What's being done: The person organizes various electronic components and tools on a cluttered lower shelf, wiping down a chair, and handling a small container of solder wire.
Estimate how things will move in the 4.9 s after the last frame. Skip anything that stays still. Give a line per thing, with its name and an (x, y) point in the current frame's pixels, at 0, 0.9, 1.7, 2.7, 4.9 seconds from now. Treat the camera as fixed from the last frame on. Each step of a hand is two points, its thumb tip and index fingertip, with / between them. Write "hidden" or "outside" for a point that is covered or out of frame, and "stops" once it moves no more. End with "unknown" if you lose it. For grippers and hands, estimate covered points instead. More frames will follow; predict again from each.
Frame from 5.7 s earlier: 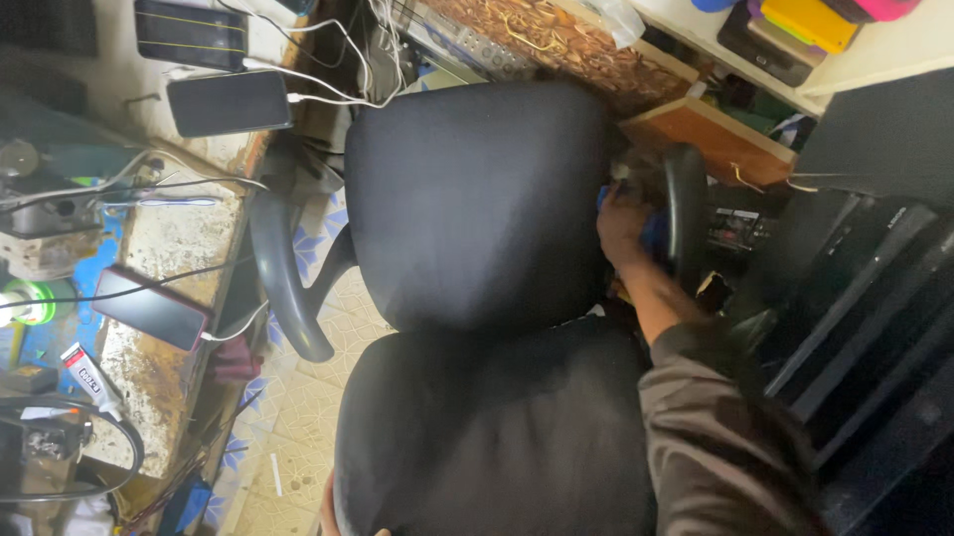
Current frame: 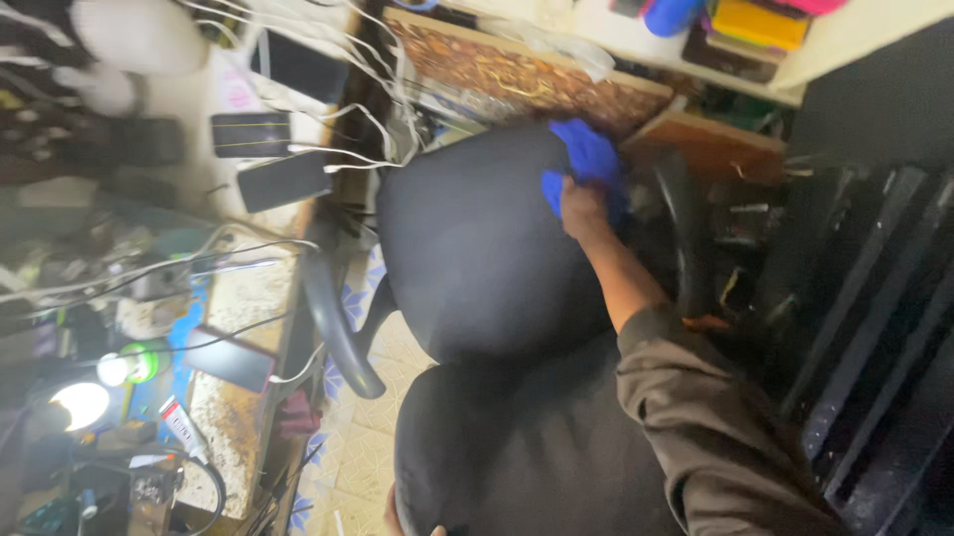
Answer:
blue cloth: (586, 164) (429, 445) (445, 435) (439, 451) (484, 400)
left hand: (445, 532)/(395, 492) (317, 528)/(329, 520) outside/(338, 533) outside/(359, 513) (483, 393)/(479, 393)
right hand: (569, 225)/(568, 179) (446, 522)/(429, 503) (430, 514)/(415, 464) (420, 532)/(424, 468) (680, 124)/(673, 126)

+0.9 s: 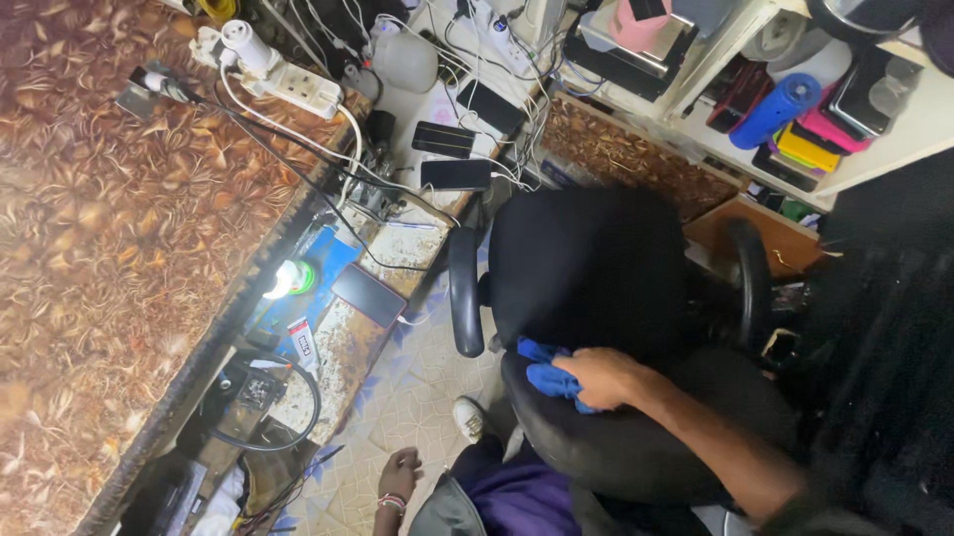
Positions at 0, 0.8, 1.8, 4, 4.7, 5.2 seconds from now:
blue cloth: (552, 372) (558, 373) (561, 376) (601, 343) (601, 343) (582, 302)
small wire spool with yellow and blue label: hidden hidden hidden hidden (776, 180) (812, 177)
left hand: (419, 447)/(422, 448) (419, 466)/(421, 469) (446, 482)/(437, 460) (575, 364)/(573, 362) (648, 362)/(625, 351) (605, 321)/(581, 311)
right hand: (592, 398)/(572, 390) (570, 401)/(554, 370) (572, 401)/(569, 365) (745, 198)/(737, 200) (780, 187)/(777, 184) (833, 196)/(829, 188)

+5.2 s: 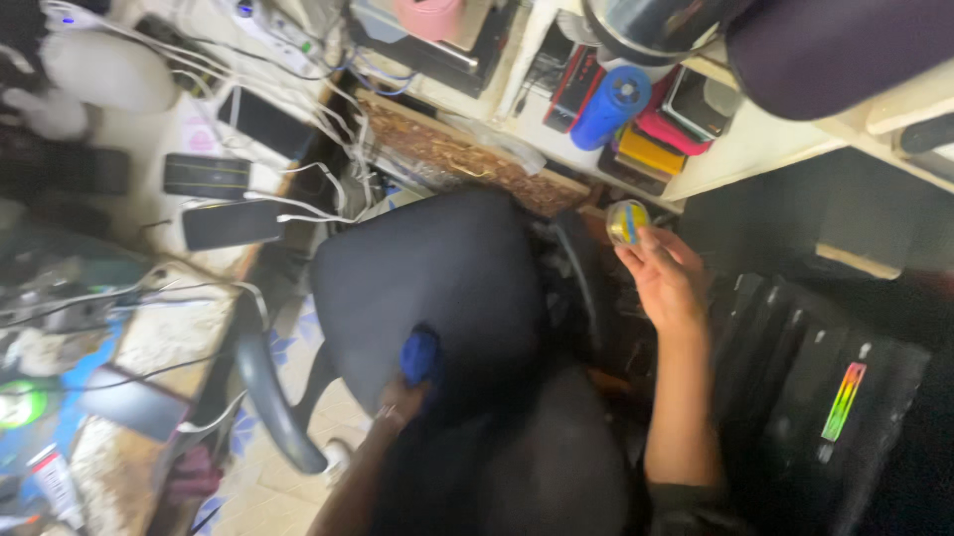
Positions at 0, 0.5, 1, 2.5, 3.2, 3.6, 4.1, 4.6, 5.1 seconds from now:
blue cloth: (420, 354) (401, 361) stops
small wire spool with yellow and blue label: (628, 223) outside outside outside outside outside outside outside outside
left hand: (441, 382)/(420, 366) (327, 493)/(357, 459) outside outside outside outside outside outside outside
right hand: (649, 249)/(647, 238) outside/(429, 515) outside outside outside outside outside outside outside

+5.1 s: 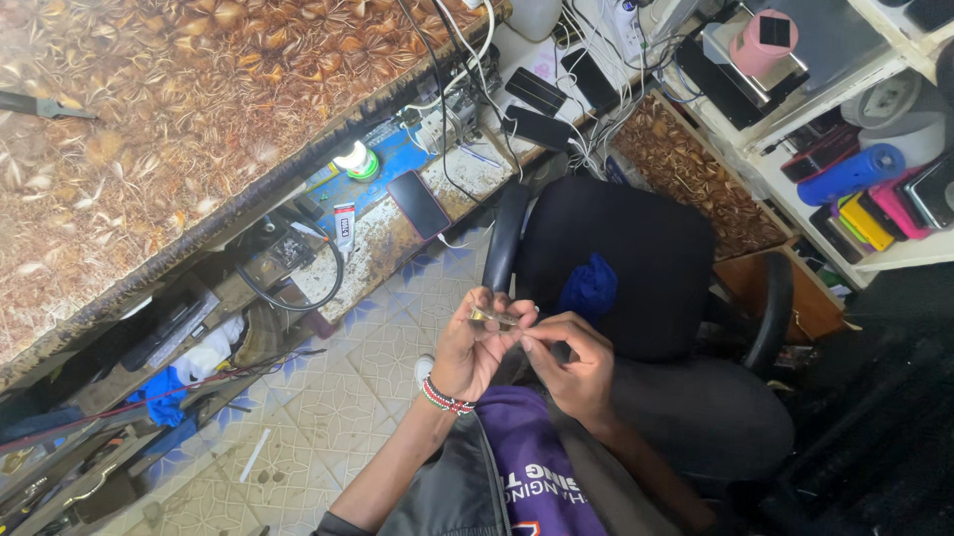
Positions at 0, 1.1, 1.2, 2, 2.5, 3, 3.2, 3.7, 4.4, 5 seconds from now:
small wire spool with yellow and blue label: (493, 317) (506, 330) (505, 330) (514, 334) (506, 328) (537, 330) (570, 325) (687, 301) (696, 241) (898, 195)
left hand: (499, 328)/(484, 311) (540, 355)/(505, 328) (542, 352)/(506, 325) (532, 355)/(512, 329) (535, 354)/(508, 330) (532, 336)/(524, 330) (555, 331)/(551, 323) (668, 317)/(663, 299) (687, 264)/(683, 258) (642, 295)/(637, 298)
right hand: (524, 343)/(525, 339) (531, 345)/(524, 330) (536, 340)/(529, 329) (535, 336)/(527, 337) (537, 343)/(531, 348) (562, 344)/(556, 345) (608, 342)/(596, 341) (734, 315)/(724, 311) (719, 260)/(719, 241) (907, 182)/(898, 181)

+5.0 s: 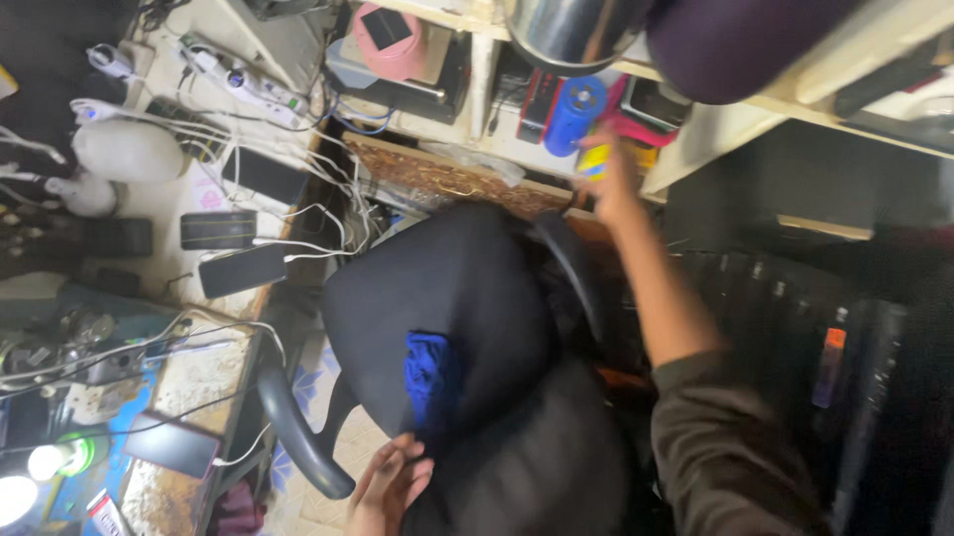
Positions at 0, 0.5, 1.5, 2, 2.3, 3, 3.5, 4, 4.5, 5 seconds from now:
small wire spool with yellow and blue label: (595, 161) hidden hidden outside outside outside outside outside outside outside
clear plastic hinged case: (677, 99) (679, 99) outside outside outside outside outside outside outside outside
left hand: (398, 463)/(409, 447) (338, 520)/(354, 506) outside outside outside outside outside outside outside outside
right hand: (593, 144)/(586, 144) (663, 114)/(679, 107) outside outside outside outside outside outside outside outside

